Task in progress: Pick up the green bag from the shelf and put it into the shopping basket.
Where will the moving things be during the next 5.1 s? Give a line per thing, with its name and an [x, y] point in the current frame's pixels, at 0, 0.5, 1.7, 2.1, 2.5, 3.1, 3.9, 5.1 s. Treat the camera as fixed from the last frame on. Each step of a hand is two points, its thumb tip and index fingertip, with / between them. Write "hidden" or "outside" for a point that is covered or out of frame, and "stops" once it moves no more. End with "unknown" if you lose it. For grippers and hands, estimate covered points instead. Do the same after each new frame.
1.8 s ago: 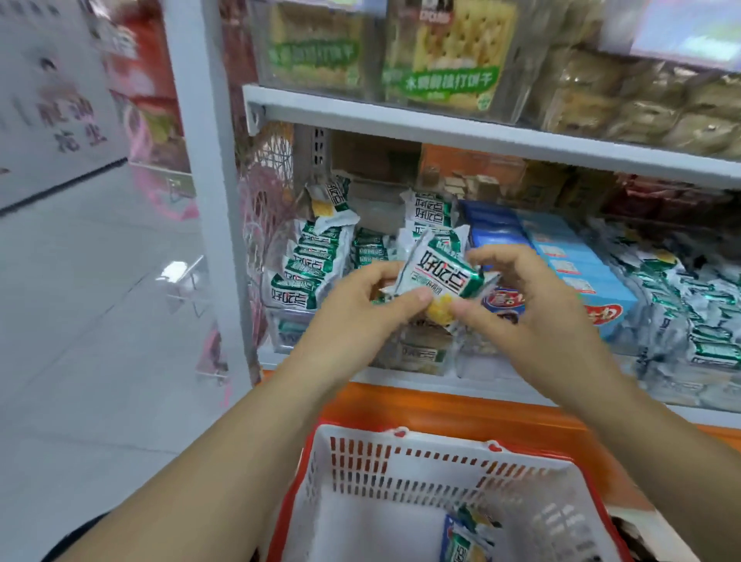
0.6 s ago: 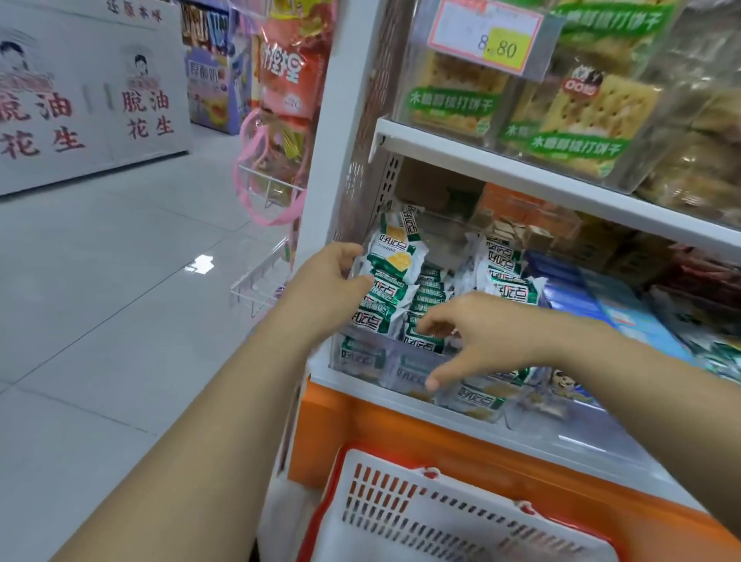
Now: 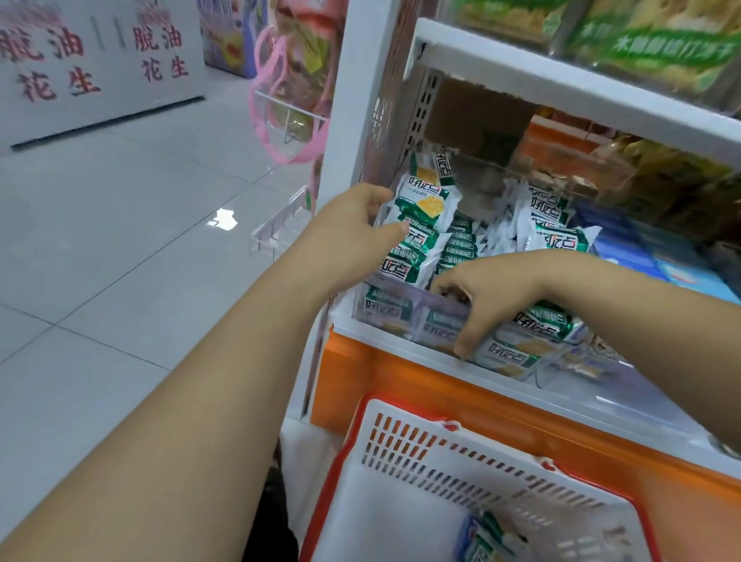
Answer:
green and white cracker packet: hidden hidden [459, 320] [463, 298] [464, 276] [492, 255] [484, 240] [481, 248]
left hand: [409, 216]/[395, 184] [410, 217]/[396, 184] [395, 264]/[417, 241] [397, 263]/[417, 241] [401, 270]/[417, 250] [490, 233]/[489, 212] [457, 193]/[471, 200] [474, 248]/[469, 239]
right hand: [455, 358]/[440, 317] [446, 361]/[427, 324] [442, 306]/[471, 306] [455, 258]/[463, 274] [465, 229]/[471, 244] [521, 197]/[507, 215] [504, 245]/[492, 235] [522, 242]/[520, 219]

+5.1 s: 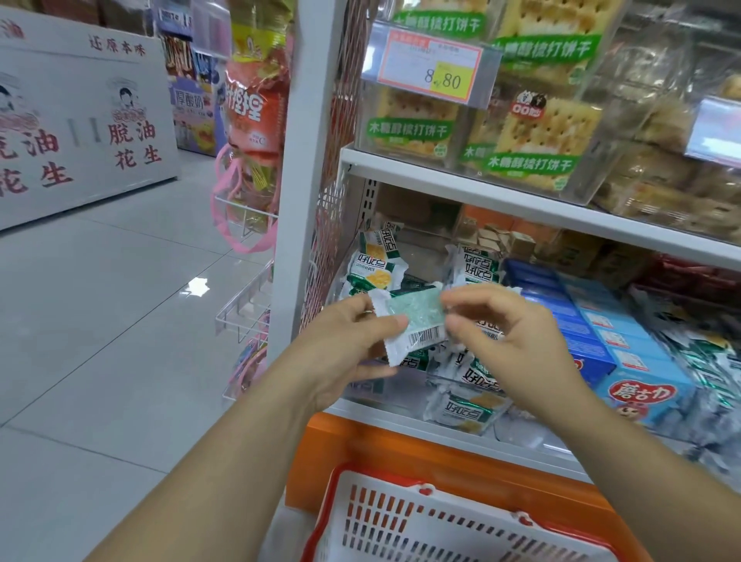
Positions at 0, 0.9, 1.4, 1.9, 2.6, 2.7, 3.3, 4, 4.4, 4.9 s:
green and white cracker packet: [413, 321] [434, 314] [419, 314] [419, 326] [421, 336] [418, 344] [401, 356] stops
left hand: [408, 321]/[406, 312] [425, 318]/[437, 287] [408, 300]/[407, 299] [412, 300]/[404, 303] [342, 272]/[344, 275] [347, 279]/[345, 278] [348, 283]/[345, 276] stops
right hand: [445, 313]/[437, 296] [464, 295]/[463, 307] [454, 287]/[439, 299] [417, 348]/[407, 313] [420, 329]/[407, 303] [416, 337]/[405, 315] [409, 360]/[403, 359] [430, 318]/[415, 305] [480, 340]/[469, 299] [408, 357]/[412, 337]

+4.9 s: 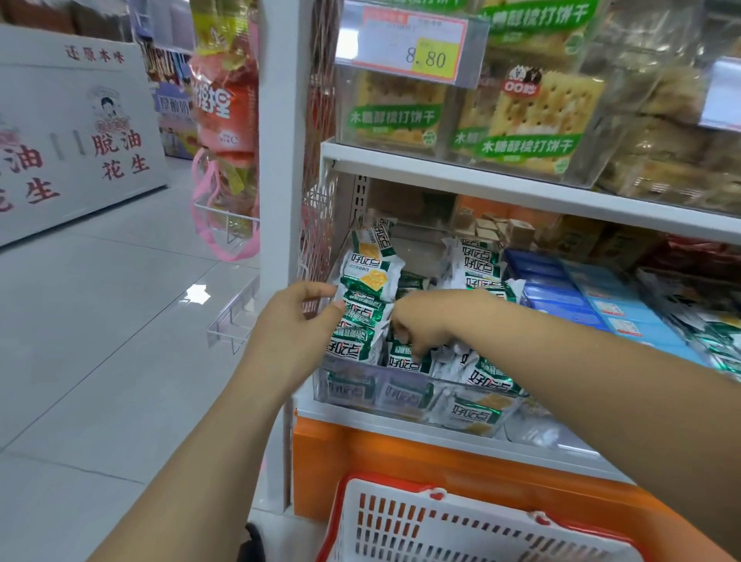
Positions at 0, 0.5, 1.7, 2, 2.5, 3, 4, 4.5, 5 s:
green and white cracker packet: [408, 344] [412, 349] [479, 339] [561, 386] [580, 425] [590, 441] [589, 441] [584, 436] [541, 367]
left hand: [342, 293]/[339, 283] [343, 295]/[339, 281] [453, 328]/[433, 329] [518, 359]/[503, 368] [531, 386]/[522, 406] [521, 408]/[521, 413] [552, 445]/[560, 358] [555, 428]/[539, 403] [513, 373]/[510, 349]
right hand: [410, 360]/[413, 339] [414, 350]/[423, 332] [502, 336]/[519, 340] [584, 358]/[596, 390] [600, 401]/[601, 430] [610, 409]/[622, 440] [590, 431]/[597, 390] [582, 450]/[567, 415] [507, 386]/[504, 335]

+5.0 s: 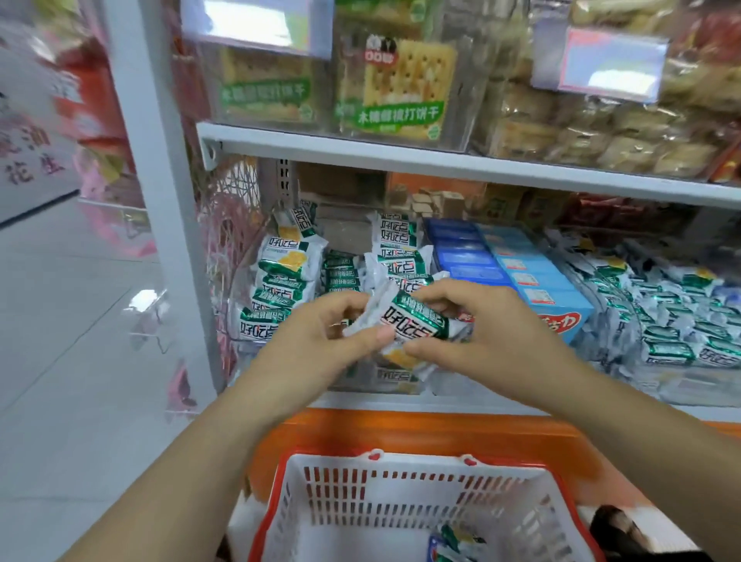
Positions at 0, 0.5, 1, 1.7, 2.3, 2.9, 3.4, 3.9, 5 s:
green and white cracker packet: [409, 319] [318, 309] [320, 328] [321, 316] stops
green and white cracker packet: hidden hidden hidden [334, 300] [337, 286] [339, 268] [317, 278] [340, 276] [323, 277]
left hand: [395, 329]/[400, 309] [234, 271]/[235, 255] [237, 279]/[242, 265] [247, 286]/[253, 273] [248, 288]/[253, 273] [246, 278]/[253, 260] [308, 281]/[317, 263] [299, 277]/[310, 287] [305, 282]/[286, 242]
right hand: [398, 342]/[396, 296] [335, 304]/[324, 286] [331, 342]/[338, 329] [344, 318]/[349, 304] [332, 286]/[350, 264] [342, 257]/[346, 231] [344, 281]/[349, 270] [366, 253]/[360, 272] [348, 285]/[355, 263]

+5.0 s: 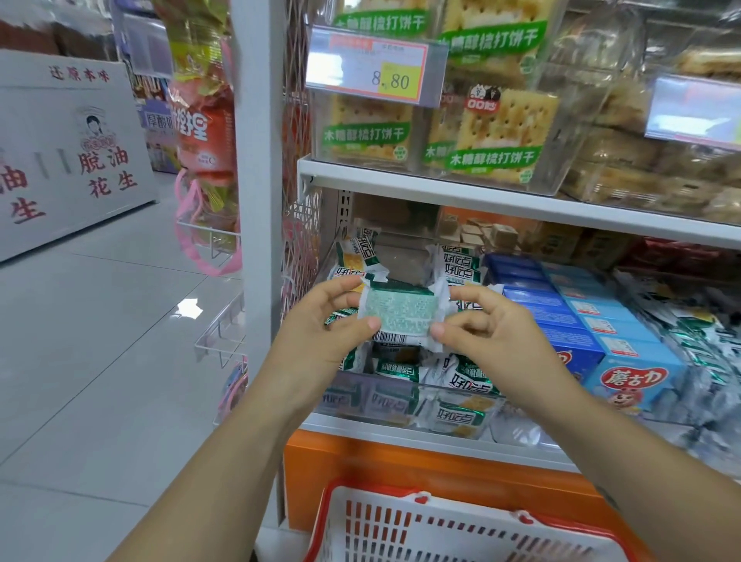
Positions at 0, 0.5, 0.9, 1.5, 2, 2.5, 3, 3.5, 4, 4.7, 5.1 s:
green and white cracker packet: [402, 312] [405, 317] [415, 325] [406, 313] [397, 305] [398, 333] [395, 341] [395, 335] [395, 335] hidden hidden
green and white cracker packet: hidden hidden hidden hidden hidden hidden hidden [393, 316] [396, 305] [402, 313] [417, 316]
left hand: [383, 315]/[368, 274] [372, 313]/[375, 293] [382, 315]/[378, 285] [401, 313]/[398, 300] [376, 299]/[379, 281] [318, 298]/[324, 283] [320, 298]/[322, 284] [320, 303]/[325, 287] [323, 302]/[328, 286] [378, 307]/[377, 309] [385, 306]/[379, 318]
right hand: [426, 322]/[435, 300] [444, 307]/[442, 308] [458, 287]/[448, 280] [413, 312]/[411, 340] [391, 304]/[378, 280] [403, 329]/[388, 312] [387, 354]/[383, 345] [396, 347]/[407, 330] [408, 290]/[384, 286] [432, 317]/[425, 290] [447, 279]/[454, 289]

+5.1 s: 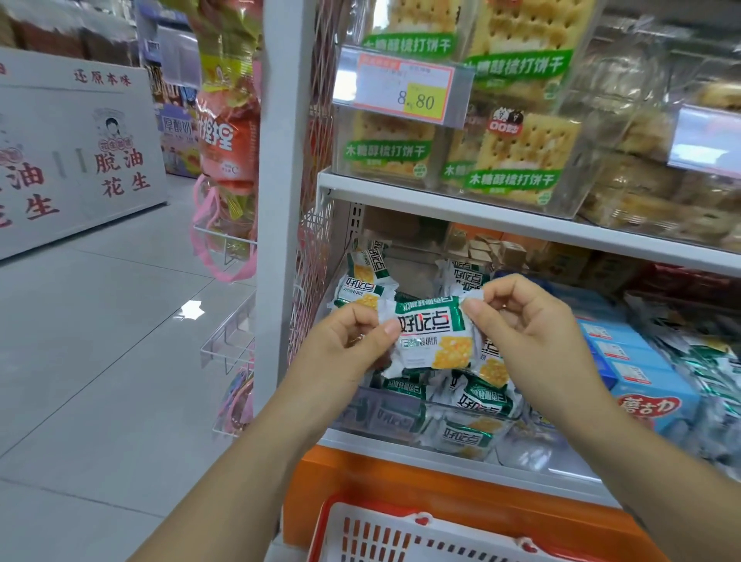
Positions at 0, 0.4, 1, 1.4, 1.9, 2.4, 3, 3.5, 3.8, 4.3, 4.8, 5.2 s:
green and white cracker packet: [431, 334] [421, 335] [400, 328] [403, 330] [414, 335] [408, 339] [413, 341] [397, 357] [416, 327] [401, 314] [406, 332] [406, 347]
left hand: [399, 322]/[392, 333] [390, 317]/[385, 339] [370, 314]/[369, 335] [367, 306]/[367, 326] [384, 312]/[386, 333] [382, 331]/[379, 303] [380, 313]/[385, 282] [368, 331]/[373, 310] [379, 320]/[388, 309] [381, 318]/[378, 291] [330, 312]/[336, 291] [336, 316]/[338, 295]
right hand: [462, 298]/[470, 308] [446, 308]/[444, 319] [431, 320]/[421, 305] [433, 334]/[435, 318] [445, 307]/[441, 330] [444, 319]/[442, 324] [455, 319]/[447, 328] [396, 392]/[383, 331] [429, 313]/[408, 322] [408, 319]/[399, 299] [414, 331]/[399, 317] [402, 358]/[416, 332]

